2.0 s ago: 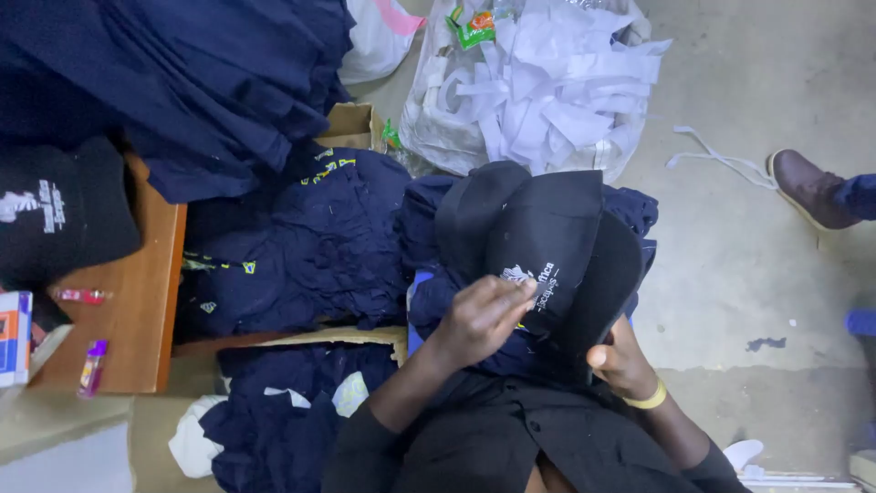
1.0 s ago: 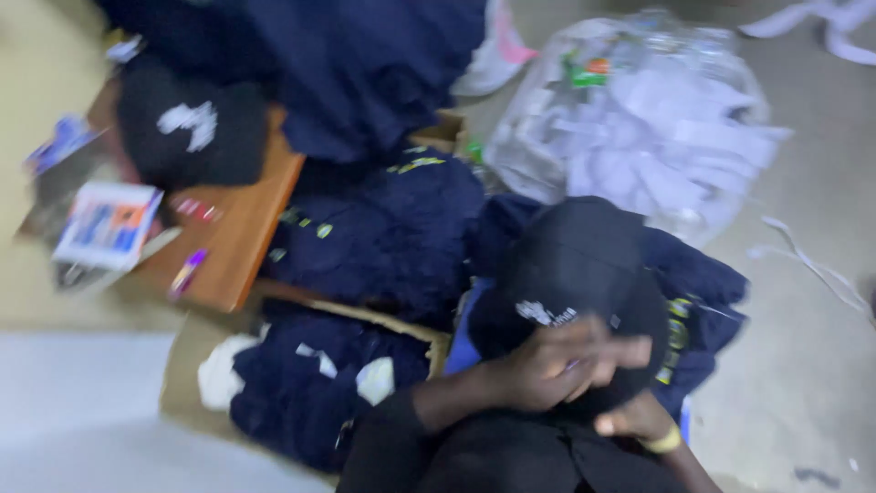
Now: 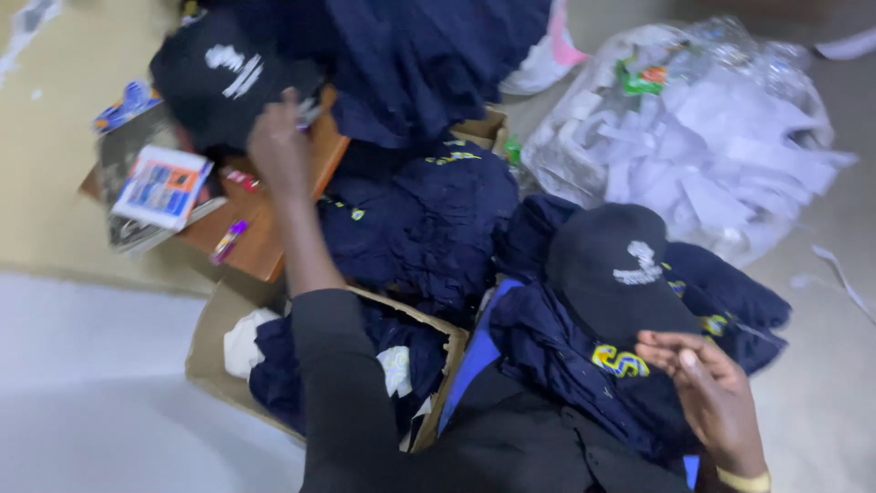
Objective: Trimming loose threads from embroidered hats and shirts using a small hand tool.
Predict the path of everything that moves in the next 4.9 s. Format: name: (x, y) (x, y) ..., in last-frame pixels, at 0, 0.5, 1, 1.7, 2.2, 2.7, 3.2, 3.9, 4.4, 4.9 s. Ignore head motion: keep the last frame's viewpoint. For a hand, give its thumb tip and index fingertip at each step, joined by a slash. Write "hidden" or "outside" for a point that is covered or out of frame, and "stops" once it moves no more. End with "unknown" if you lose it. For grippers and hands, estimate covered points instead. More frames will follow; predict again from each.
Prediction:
black cap with white embroidered logo: (226, 82) (267, 104) stops
black cap with white embroidered logo: (619, 274) (623, 259) (666, 284) (723, 305) (690, 275) (667, 302) (731, 308) (717, 326) (710, 322) (726, 321)
small purple thread snips: hidden hidden hidden (592, 277) hidden hidden hidden (568, 326) (613, 351) (599, 322)
left hand: (291, 116)/(289, 90) (543, 214)/(552, 202) (577, 265)/(584, 238) (594, 289)/(614, 260) (657, 357)/(658, 306) (566, 291)/(561, 277) (614, 337)/(625, 315) (608, 336)/(618, 321) (613, 383)/(669, 326) (625, 316)/(626, 279)
right hand: (682, 356)/(658, 341) (670, 323)/(669, 336) (707, 349)/(702, 376) (746, 419)/(708, 359) (624, 342)/(631, 317) (804, 315)/(821, 325) (627, 374)/(618, 318) (751, 361)/(745, 365) (650, 383)/(676, 313) (728, 426)/(732, 343)

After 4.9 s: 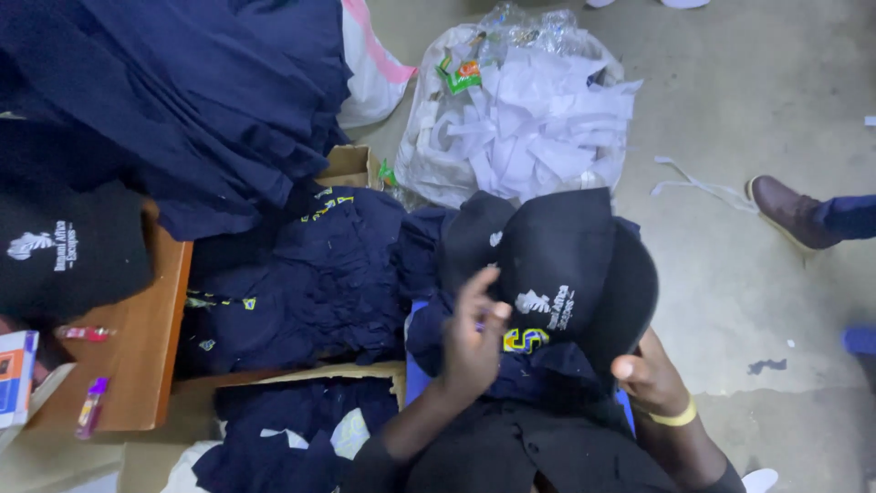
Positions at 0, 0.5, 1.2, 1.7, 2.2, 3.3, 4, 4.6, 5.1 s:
black cap with white embroidered logo: (572, 277) (547, 274) stops
small purple thread snips: (483, 322) (527, 320) (534, 316) (528, 320) (531, 317) (519, 316) stops
left hand: (500, 307)/(490, 273) (539, 327)/(529, 300) (539, 321)/(531, 303) (535, 322)/(529, 304) (535, 317)/(534, 305) (527, 316)/(523, 302) (531, 319)/(530, 303) (526, 315)/(530, 306) (524, 314)/(523, 303)
right hand: (616, 362)/(600, 285) (602, 334)/(584, 282) (584, 338)/(575, 285) (591, 332)/(577, 279) (597, 332)/(582, 282) (591, 353)/(586, 290) (590, 333)/(578, 282) (590, 332)/(576, 278) (578, 352)/(580, 280)

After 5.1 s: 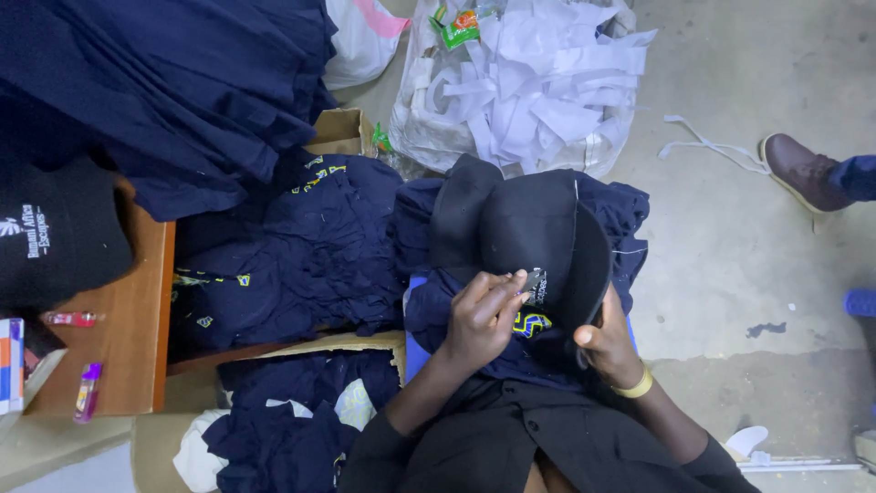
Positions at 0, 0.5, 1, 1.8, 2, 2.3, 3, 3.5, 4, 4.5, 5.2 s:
black cap with white embroidered logo: (545, 249) (554, 250) (556, 250) (554, 251) (554, 251) (555, 249) (554, 248) (554, 246) (574, 245) (596, 262) (566, 271)
small purple thread snips: (521, 289) (517, 285) (537, 295) (524, 272) (526, 269) (528, 264) (527, 262) (527, 263) (495, 267) (527, 292) (530, 287)
left hand: (525, 291)/(524, 279) (521, 287)/(518, 271) (543, 298)/(538, 279) (513, 284)/(533, 271) (520, 282)/(534, 273) (522, 275)/(539, 269) (525, 273)/(534, 265) (524, 271)/(533, 264) (512, 266)/(505, 241) (531, 296)/(530, 274) (526, 292)/(531, 280)
right hand: (580, 329)/(584, 252) (625, 287)/(604, 251) (629, 264)/(599, 236) (632, 257)/(590, 240) (628, 256)/(586, 239) (637, 242)/(589, 224) (621, 259)/(586, 239) (620, 260)/(584, 240) (663, 267)/(616, 237) (711, 279)/(656, 240) (635, 229)/(562, 222)

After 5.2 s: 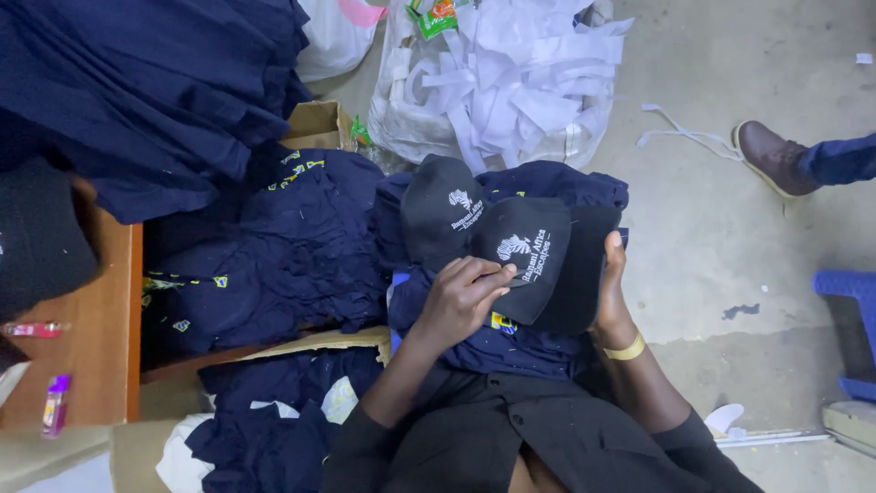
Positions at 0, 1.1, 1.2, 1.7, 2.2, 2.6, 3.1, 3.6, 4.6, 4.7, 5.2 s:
black cap with white embroidered logo: (547, 263) (543, 263) (543, 264) (545, 263) (548, 268) (560, 269) (575, 278) (571, 277) (523, 245) (509, 258) (489, 230)
small purple thread snips: (512, 281) (514, 280) (514, 281) (515, 281) (517, 282) (512, 299) (510, 309) (510, 308) (468, 347) (463, 352) hidden
left hand: (508, 286)/(513, 274) (511, 284)/(515, 282) (508, 281)/(517, 281) (512, 284)/(520, 280) (512, 284)/(523, 281) (519, 301)/(522, 280) (532, 315)/(538, 296) (522, 310)/(538, 298) (497, 409)/(537, 395) (497, 350)/(525, 311) (476, 325)/(488, 291)
right hand: (614, 220)/(543, 214) (602, 228)/(532, 228) (602, 232)/(533, 232) (593, 233)/(532, 230) (601, 231)/(531, 220) (637, 283)/(580, 254) (642, 323)/(597, 274) (638, 323)/(591, 275) (502, 350)/(495, 292) (516, 358)/(508, 309) (547, 320)/(511, 257)

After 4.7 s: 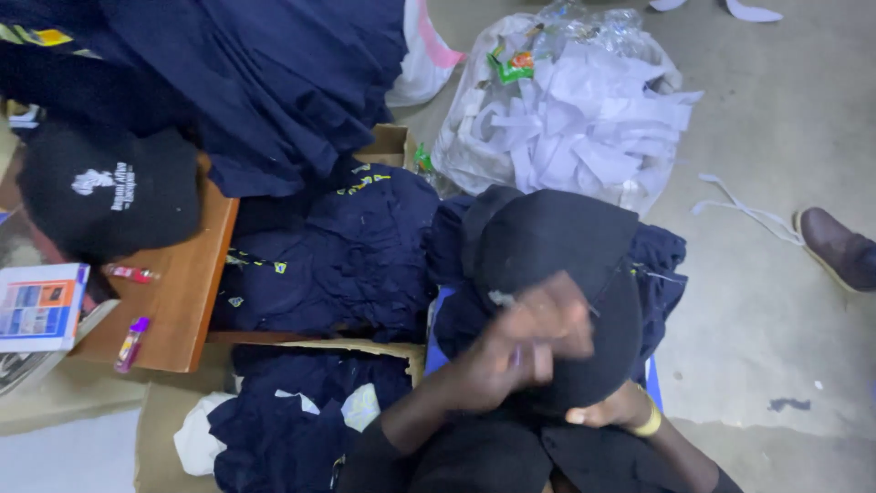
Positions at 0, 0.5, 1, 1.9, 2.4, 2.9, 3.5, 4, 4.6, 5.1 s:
black cap with white embroidered logo: (561, 288) (556, 251) (96, 180) (103, 188) stops
black cap with white embroidered logo: (486, 219) (486, 219) (486, 219) (549, 239) (602, 283) (606, 287) (558, 277) (547, 275) stops
small purple thread snips: (516, 359) hidden hidden hidden (492, 314) (507, 313) (526, 311) stops
left hand: (551, 361)/(581, 332) (527, 341)/(545, 309) (165, 206)/(151, 175) (493, 226)/(489, 200) (510, 295)/(516, 273) (517, 293)/(520, 274) (532, 318)/(530, 281) (540, 318)/(529, 296) (540, 317)/(539, 305) (532, 313)/(525, 298)
right hand: (550, 389)/(549, 340) (590, 355)/(559, 290) (596, 312)/(582, 305) (581, 276)/(578, 282) (648, 363)/(613, 312) (658, 325)/(628, 293) (587, 326)/(570, 274) (586, 342)/(577, 288) (584, 343)/(575, 289) (564, 364)/(570, 306)

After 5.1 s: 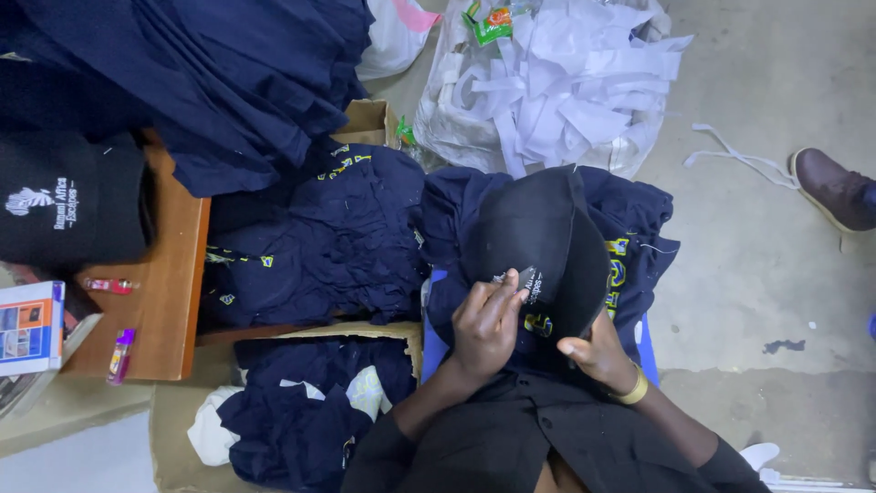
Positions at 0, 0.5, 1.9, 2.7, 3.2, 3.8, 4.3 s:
left hand: (525, 289)/(517, 275) (531, 294)/(524, 278) (532, 296)/(529, 280) (522, 281)/(523, 268) (524, 277)/(527, 265) (538, 283)/(536, 267) (540, 288)/(534, 269)
right hand: (561, 337)/(564, 278) (575, 324)/(573, 269) (590, 317)/(576, 255) (594, 293)/(569, 240) (592, 286)/(572, 241) (572, 282)/(581, 235) (598, 279)/(573, 248)

